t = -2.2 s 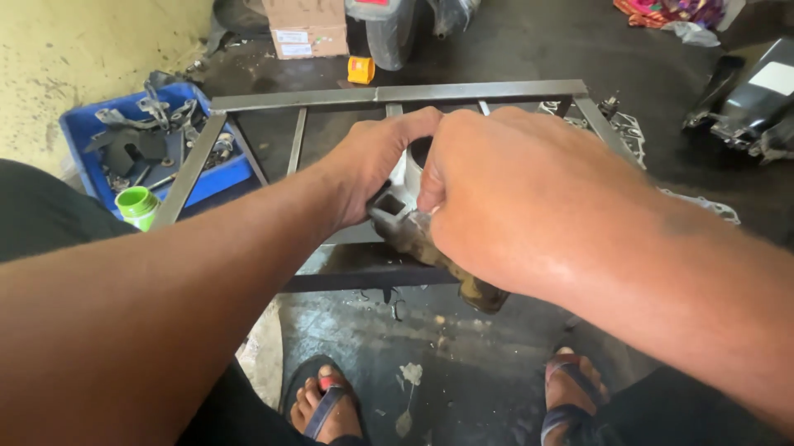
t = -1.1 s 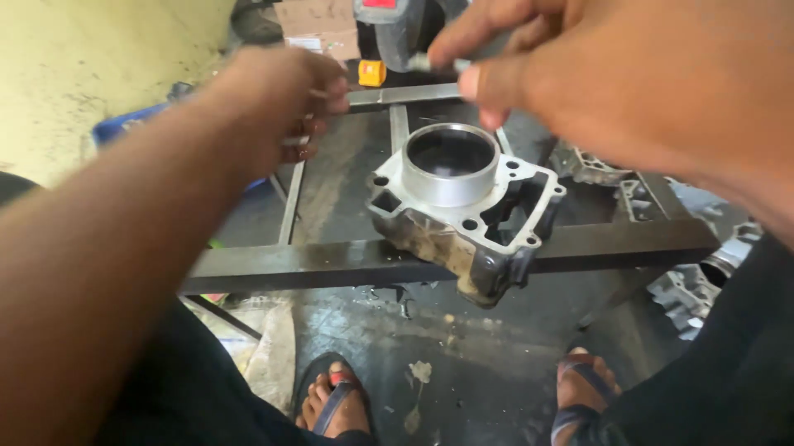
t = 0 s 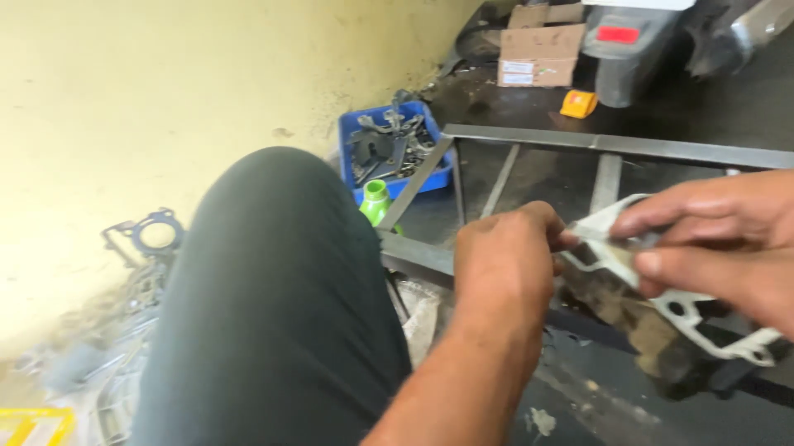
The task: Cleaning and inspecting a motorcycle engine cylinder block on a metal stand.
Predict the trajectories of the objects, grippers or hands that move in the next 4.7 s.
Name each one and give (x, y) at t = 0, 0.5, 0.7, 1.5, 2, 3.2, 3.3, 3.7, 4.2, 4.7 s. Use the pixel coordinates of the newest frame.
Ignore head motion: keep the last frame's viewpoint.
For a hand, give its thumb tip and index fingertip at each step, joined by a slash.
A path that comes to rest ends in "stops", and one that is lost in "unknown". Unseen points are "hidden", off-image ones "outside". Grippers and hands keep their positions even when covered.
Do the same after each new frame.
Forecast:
metal engine cylinder block: (664, 291) (594, 250) (594, 250) (661, 281) (655, 282) (639, 258) (639, 262) (654, 263) (652, 268) (585, 264)
thin metal scraper blade: (614, 243) (657, 250) (680, 253) (766, 267) (736, 281) outside outside (736, 252) outside outside

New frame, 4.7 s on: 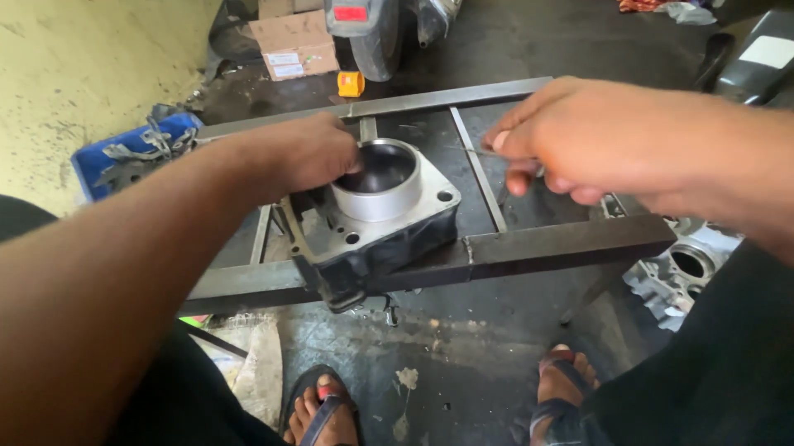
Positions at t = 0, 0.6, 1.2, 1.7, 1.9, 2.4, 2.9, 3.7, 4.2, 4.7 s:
thin metal scraper blade: (489, 152) (451, 148) (417, 143) (430, 139) (443, 139) (443, 142) (444, 145) (444, 137) stops
left hand: (354, 172)/(341, 172) (353, 178)/(357, 178) (387, 163)/(370, 180) (385, 158)/(366, 162) (346, 136)/(350, 176) (324, 181)/(331, 195) (326, 172)/(325, 187) (340, 172)/(345, 196) (353, 162)/(350, 187) (337, 167)/(342, 181)
right hand: (497, 147)/(491, 154) (437, 153)/(425, 150) (464, 140)/(428, 135) (452, 148)/(424, 136) (448, 150)/(421, 143) (442, 157)/(416, 145) stops

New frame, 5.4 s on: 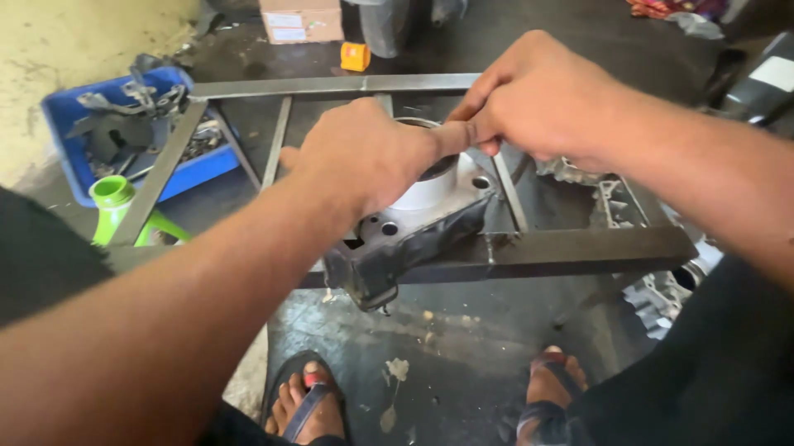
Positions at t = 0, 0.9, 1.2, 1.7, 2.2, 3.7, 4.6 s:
left hand: (465, 136)/(381, 158) (426, 123)/(394, 130) (410, 125)/(403, 137) (408, 126)/(396, 139) (399, 133)/(379, 141) (399, 141)/(380, 146) (399, 135)/(381, 149)
right hand: (474, 131)/(451, 131) (464, 121)/(458, 127) (476, 111)/(483, 130) (457, 119)/(449, 117) (465, 145)/(458, 139) (455, 133)/(437, 132) (459, 139)/(443, 146)

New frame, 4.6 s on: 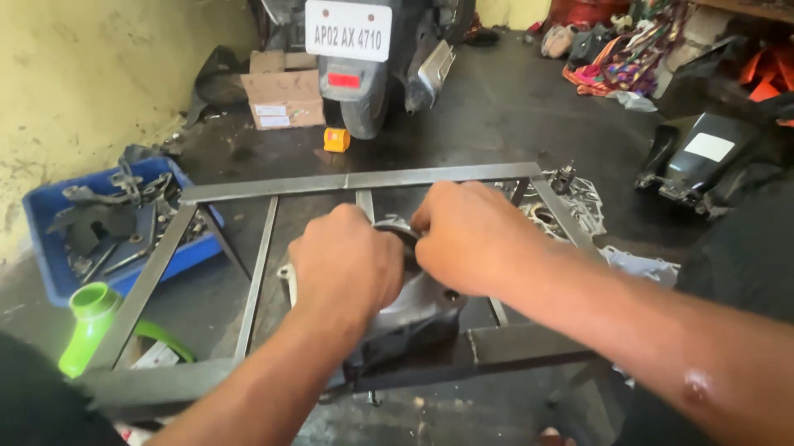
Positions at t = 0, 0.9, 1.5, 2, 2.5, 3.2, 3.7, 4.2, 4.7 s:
thin metal scraper blade: hidden (431, 231) (433, 224) (447, 208) (460, 191) (449, 213) (459, 236) (436, 234) (416, 231)
right hand: (440, 245)/(425, 247) (445, 242)/(421, 231) (450, 216)/(438, 208) (458, 207)/(444, 199) (449, 201)/(439, 190) (448, 221)/(437, 203) (443, 251)/(430, 242) (443, 238)/(421, 227) (436, 236)/(416, 224)

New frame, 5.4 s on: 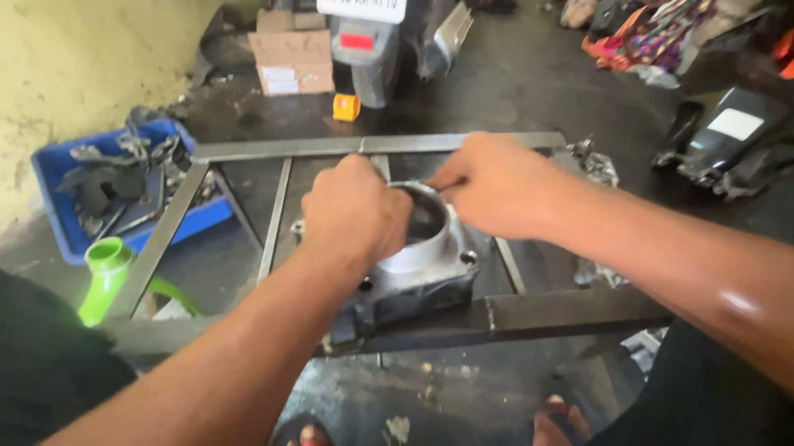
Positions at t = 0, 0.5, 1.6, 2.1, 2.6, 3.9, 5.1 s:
thin metal scraper blade: (452, 185) (449, 194) (426, 195) (436, 187) (443, 186) hidden hidden
right hand: (440, 200)/(428, 191) (456, 195)/(443, 188) (435, 192)/(422, 189) (452, 188)/(437, 179) (465, 190)/(438, 184) (447, 187)/(428, 193) (448, 156)/(431, 155)

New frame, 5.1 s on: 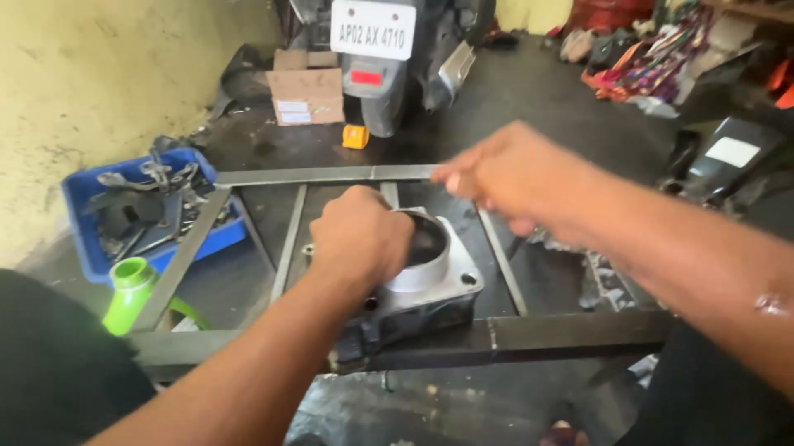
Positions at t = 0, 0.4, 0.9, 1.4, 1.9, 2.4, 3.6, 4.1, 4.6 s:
metal engine cylinder block: (397, 282) (403, 274) (401, 264) (401, 268) (399, 268) (384, 267) (402, 269) (392, 271) (390, 280)
thin metal scraper blade: hidden (441, 201) (443, 198) (446, 195) (436, 196) (427, 179) hidden (417, 192) (431, 191)
left hand: (399, 212)/(383, 213) (398, 208)/(386, 213) (402, 202)/(395, 209) (400, 200)/(385, 208) (396, 203)/(384, 209) (391, 196)/(368, 203) (387, 203)/(380, 204) (391, 206)/(386, 202) (393, 202)/(379, 203)
right hand: (460, 167)/(443, 166) (453, 201)/(437, 197) (447, 188)/(437, 194) (436, 204)/(430, 198) (442, 199)/(430, 194) (456, 183)/(444, 174) (459, 159)/(450, 159) (444, 175)/(433, 172) (456, 186)/(440, 178)

